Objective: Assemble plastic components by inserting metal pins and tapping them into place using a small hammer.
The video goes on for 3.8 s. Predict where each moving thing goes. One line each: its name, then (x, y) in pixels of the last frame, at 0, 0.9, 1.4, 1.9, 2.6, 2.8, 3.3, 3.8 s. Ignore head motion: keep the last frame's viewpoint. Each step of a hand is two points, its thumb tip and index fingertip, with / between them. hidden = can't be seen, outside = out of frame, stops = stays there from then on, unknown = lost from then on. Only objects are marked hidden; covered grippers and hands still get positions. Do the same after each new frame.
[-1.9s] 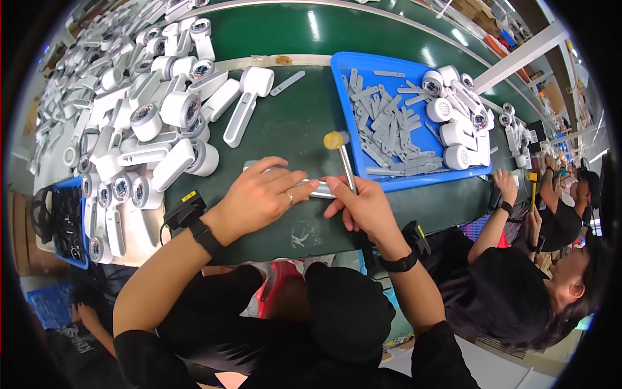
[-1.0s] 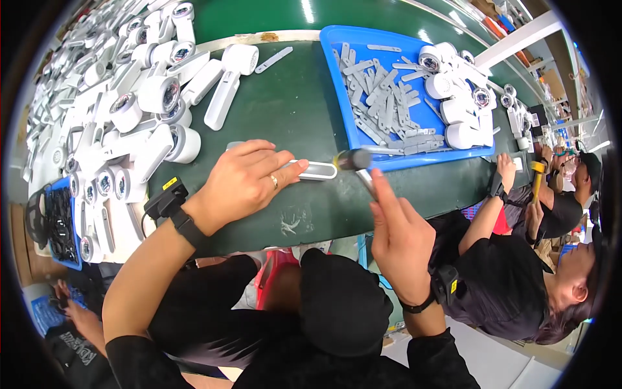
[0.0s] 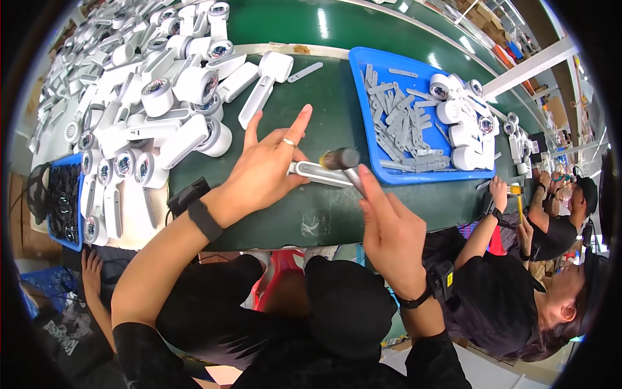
small hammer with yellow tip: (357, 182) (419, 182) (409, 188) (414, 186) (420, 193) (422, 191) (423, 189) (429, 182)
white handheld fan: (301, 170) (302, 168) (202, 23) hidden hidden hidden hidden hidden
white handheld fan: (458, 117) (458, 117) (458, 117) (458, 117) (458, 117) (458, 118) (456, 92) (326, 171)
left hand: (301, 178)/(309, 104) (282, 183)/(307, 128) (194, 54)/(175, 26) (147, 56)/(136, 42) (411, 94)/(409, 72) (439, 119)/(445, 92) (420, 99)/(439, 76) (285, 178)/(323, 152)
right hand: (361, 206)/(354, 174) (406, 188)/(398, 182) (399, 192)/(396, 190) (403, 194)/(398, 189) (412, 196)/(409, 200) (415, 195)/(411, 201) (418, 193)/(413, 198) (421, 185)/(417, 191)

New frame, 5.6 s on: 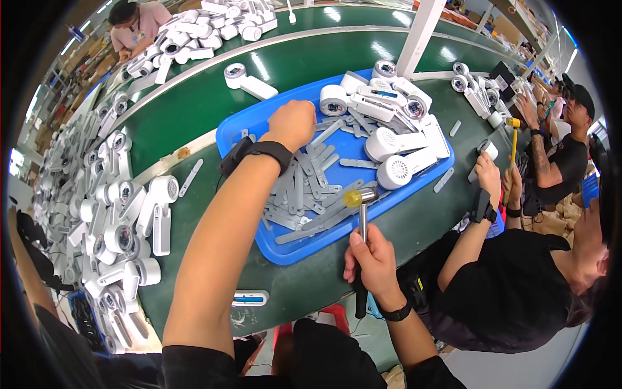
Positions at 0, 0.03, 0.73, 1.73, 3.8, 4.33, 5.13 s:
small hammer with yellow tip: (363, 226) (364, 226) (370, 230) (278, 268) (274, 261) (270, 261) (286, 285)
white handheld fan: (233, 298) (233, 298) (233, 298) (224, 286) (223, 283) stops
gray cover strip: hidden hidden (229, 235) (242, 281) stops
left hand: (310, 130)/(307, 123) (308, 128)/(305, 122) (205, 226)/(214, 206) (237, 292)/(224, 280) (227, 293)/(214, 282) (234, 293)/(239, 282) (233, 288)/(238, 280)
right hand: (352, 234)/(349, 240) (352, 234)/(348, 240) (349, 235)/(342, 233) (266, 280)/(262, 273) (255, 270)/(258, 269) (252, 273)/(258, 273) (294, 295)/(293, 281)

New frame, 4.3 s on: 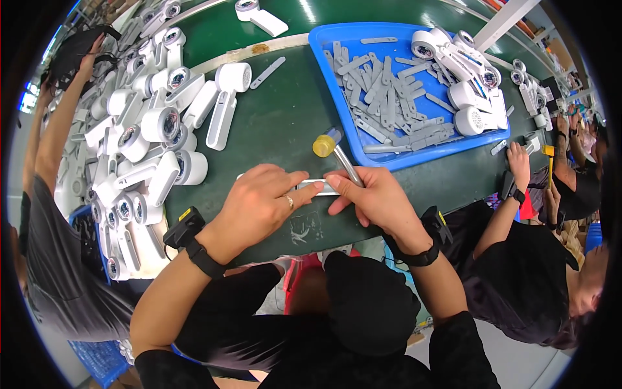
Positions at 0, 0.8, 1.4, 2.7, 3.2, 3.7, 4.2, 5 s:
small hammer with yellow tip: (350, 170) (372, 196) (384, 195) (338, 157) (334, 157) (312, 158) (374, 160) (391, 185)
white handheld fan: (296, 186) (299, 185) (295, 187) (293, 150) (293, 151) (288, 155) (293, 172) (283, 158)
gray cover strip: (319, 187) (321, 185) (316, 185) (283, 162) (282, 162) (274, 169) (281, 174) (292, 182)
left hand: (303, 200)/(316, 186) (303, 193)/(315, 183) (299, 194)/(315, 182) (270, 187)/(275, 169) (269, 186)/(275, 168) (275, 185)/(238, 127) (266, 187)/(262, 149) (296, 166)/(234, 118)
right hand: (331, 178)/(328, 183) (377, 208)/(380, 192) (390, 210)/(390, 189) (352, 174)/(353, 160) (350, 174)/(350, 158) (328, 178)/(325, 164) (378, 177)/(376, 161) (375, 197)/(370, 183)

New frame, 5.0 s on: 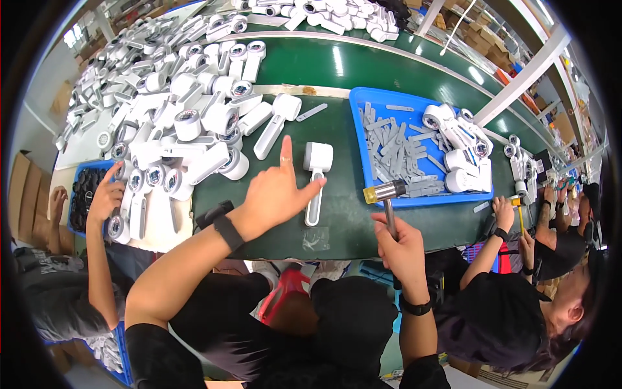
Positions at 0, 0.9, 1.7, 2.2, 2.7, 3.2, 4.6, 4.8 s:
small hammer with yellow tip: (391, 219) (352, 203) (433, 212) (428, 214) (437, 212) (396, 201) (377, 204) (377, 204)
white handheld fan: (316, 178) (323, 196) (326, 200) (326, 200) (326, 200) (322, 201) (324, 204) (328, 204)
gray cover strip: hidden hidden hidden (375, 111) (378, 164) (357, 199) (342, 209) (344, 209)
left hand: (321, 189)/(282, 138) (311, 198)/(311, 149) (370, 121)/(368, 116) (379, 110)/(376, 105) (370, 150)/(370, 139) (326, 206)/(331, 165) (321, 212)/(327, 194) (329, 216)/(340, 199)
right hand: (377, 225)/(374, 216) (349, 214)/(353, 197) (418, 212)/(410, 212) (413, 215)/(407, 216) (418, 207)/(406, 208) (377, 205)/(371, 199) (362, 209)/(352, 211) (360, 210)/(351, 211)

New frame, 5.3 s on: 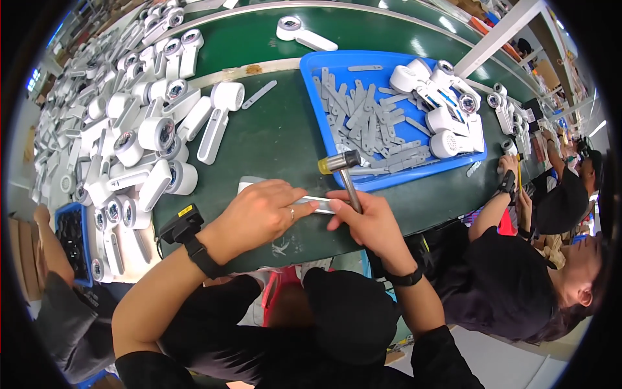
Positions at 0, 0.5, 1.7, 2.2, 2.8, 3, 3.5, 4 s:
small hammer with yellow tip: (351, 191) (379, 222) (364, 195) (316, 171) (291, 174) (293, 170) (356, 203) (343, 217)
white handheld fan: (292, 200) (292, 198) (288, 171) (278, 162) (276, 163) (275, 162) (280, 159) (194, 60)
gray cover strip: (315, 204) (317, 204) (278, 196) (261, 174) (258, 175) (257, 174) (260, 174) (171, 81)
left hand: (303, 215)/(312, 206) (303, 213)/(309, 205) (279, 205)/(279, 179) (251, 196)/(250, 179) (253, 195)/(252, 178) (252, 194)/(252, 177) (255, 195)/(251, 173) (169, 92)/(157, 89)
right hand: (337, 203)/(327, 199) (379, 230)/(372, 223) (369, 209)/(365, 195) (329, 190)/(332, 179) (306, 186)/(309, 177) (305, 184)/(309, 172) (363, 209)/(351, 213) (347, 218)/(347, 214)

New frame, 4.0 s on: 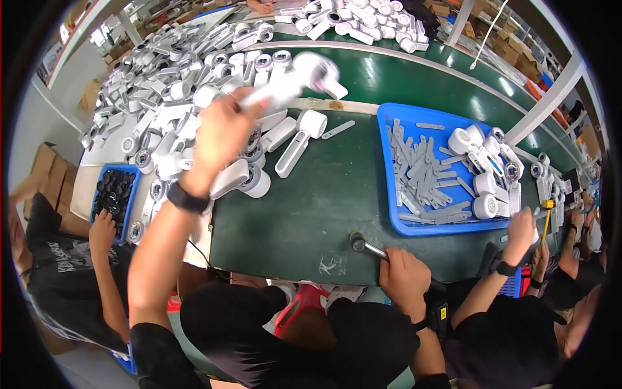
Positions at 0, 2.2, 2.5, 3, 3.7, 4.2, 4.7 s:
small hammer with yellow tip: (381, 254) (378, 247) (378, 252) (385, 246) (404, 268) (395, 244) (385, 240)
white handheld fan: (469, 152) (469, 152) (465, 149) (420, 92) (321, 195) (343, 230) (345, 235)
left hand: (261, 106)/(246, 99) (456, 102)/(451, 99) (448, 153)/(458, 133) (407, 97)/(388, 77) (298, 186)/(299, 173) (329, 228)/(319, 208) (322, 238)/(320, 213)
right hand: (384, 256)/(385, 252) (384, 254)/(391, 247) (386, 254)/(392, 246) (395, 249)/(398, 244) (393, 278)/(392, 271) (369, 252)/(371, 238) (367, 250)/(366, 240)

